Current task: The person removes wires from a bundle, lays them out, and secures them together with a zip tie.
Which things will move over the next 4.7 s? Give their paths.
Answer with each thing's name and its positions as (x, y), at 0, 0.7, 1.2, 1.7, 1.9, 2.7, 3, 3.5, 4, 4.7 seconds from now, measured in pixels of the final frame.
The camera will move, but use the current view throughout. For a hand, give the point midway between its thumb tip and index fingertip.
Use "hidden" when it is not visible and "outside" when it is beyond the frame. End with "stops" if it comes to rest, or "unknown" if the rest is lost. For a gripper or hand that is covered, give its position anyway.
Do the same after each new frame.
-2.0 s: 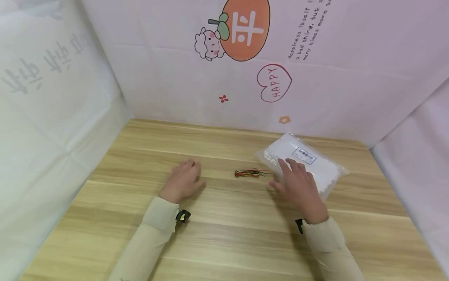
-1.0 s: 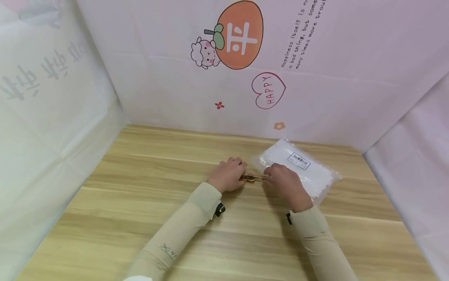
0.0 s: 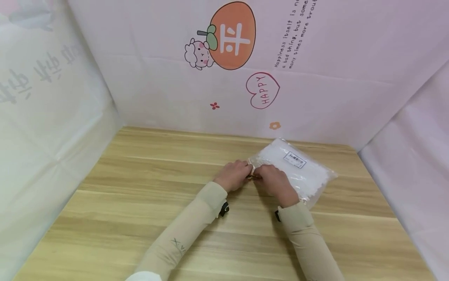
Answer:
bundle of multicolored wires: (251, 176) (246, 171) (241, 172) hidden hidden hidden hidden hidden hidden hidden
thin black wire: hidden hidden hidden hidden hidden (238, 186) (236, 184) (235, 180) (238, 177) (240, 176)
left hand: (253, 176) (245, 173) (239, 177) (242, 185) (243, 186) (237, 191) (228, 191) (223, 188) (218, 185) (218, 184)
right hand: (258, 180) (255, 174) (250, 173) (245, 180) (245, 181) (244, 185) (249, 182) (255, 179) (265, 176) (271, 175)

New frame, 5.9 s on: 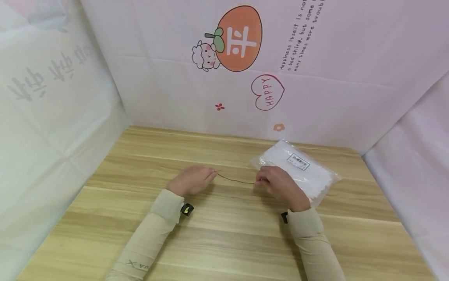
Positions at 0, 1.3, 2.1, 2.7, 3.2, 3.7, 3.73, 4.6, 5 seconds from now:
thin black wire: (236, 181) (238, 177) (238, 181) (231, 183) (226, 190) (227, 188) (228, 188) (228, 206) (228, 206)
left hand: (218, 177) (198, 182) (191, 184) (182, 184) (179, 180) (192, 184) (192, 184) (216, 183) (222, 187)
right hand: (261, 185) (287, 176) (288, 181) (289, 182) (278, 185) (266, 182) (267, 182) (254, 178) (244, 181)

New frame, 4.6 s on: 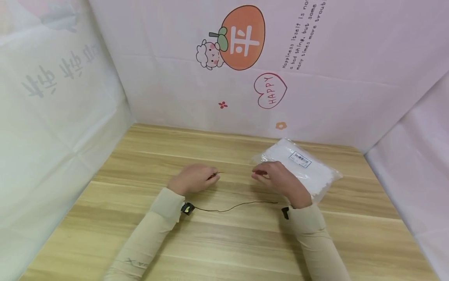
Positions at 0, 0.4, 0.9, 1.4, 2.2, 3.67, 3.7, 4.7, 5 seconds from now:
left hand: (219, 180) (225, 184) (232, 188) (229, 190) (226, 187) (217, 188) (217, 188) (214, 190) (208, 190)
right hand: (257, 175) (247, 178) (236, 183) (244, 184) (243, 185) (258, 181) (258, 181) (265, 181) (268, 181)

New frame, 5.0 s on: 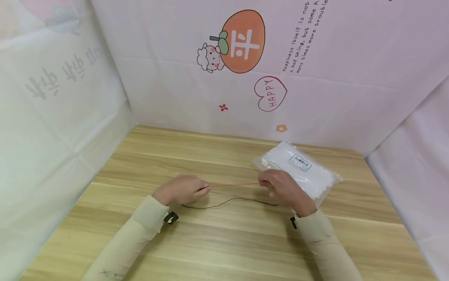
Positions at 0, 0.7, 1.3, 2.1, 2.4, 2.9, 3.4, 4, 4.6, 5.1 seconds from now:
thin orange-red wire: (235, 185) (234, 184) (231, 184) (229, 186) (228, 185) (228, 187) (230, 196) stops
left hand: (208, 193) (200, 191) (193, 190) (180, 193) (180, 189) (188, 192) (201, 193) (217, 194) (231, 197) (225, 196)
right hand: (268, 184) (278, 184) (278, 185) (285, 185) (284, 187) (270, 191) (265, 190) (247, 188) (233, 192) (245, 188)

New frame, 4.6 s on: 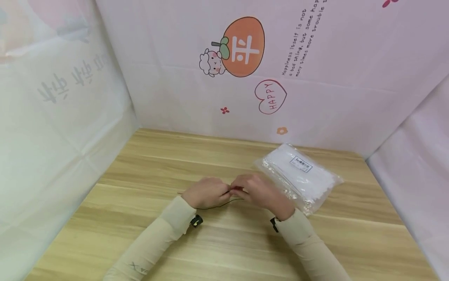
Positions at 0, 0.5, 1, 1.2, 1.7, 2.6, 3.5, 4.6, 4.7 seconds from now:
left hand: (232, 197) (226, 196) (231, 196) (222, 191) (221, 194) (209, 192) (198, 189) (194, 183) (194, 183)
right hand: (234, 192) (245, 188) (249, 189) (260, 184) (258, 189) (275, 183) (280, 183) (282, 187) (282, 188)

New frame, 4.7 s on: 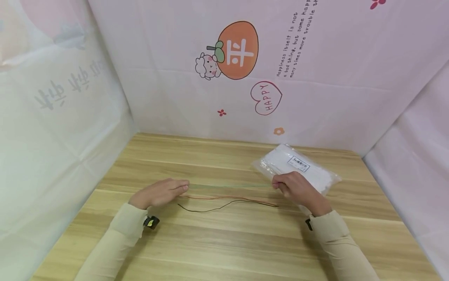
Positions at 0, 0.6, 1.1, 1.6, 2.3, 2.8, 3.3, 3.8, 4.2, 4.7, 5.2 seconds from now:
left hand: (192, 184) (187, 197) (191, 199) (193, 196) (190, 200) (190, 200) (189, 201) (189, 201) (187, 200) (187, 201) (182, 201)
right hand: (279, 187) (283, 189) (284, 188) (287, 187) (289, 188) (293, 189) (294, 189) (295, 189) (293, 189) (292, 190) (290, 188)

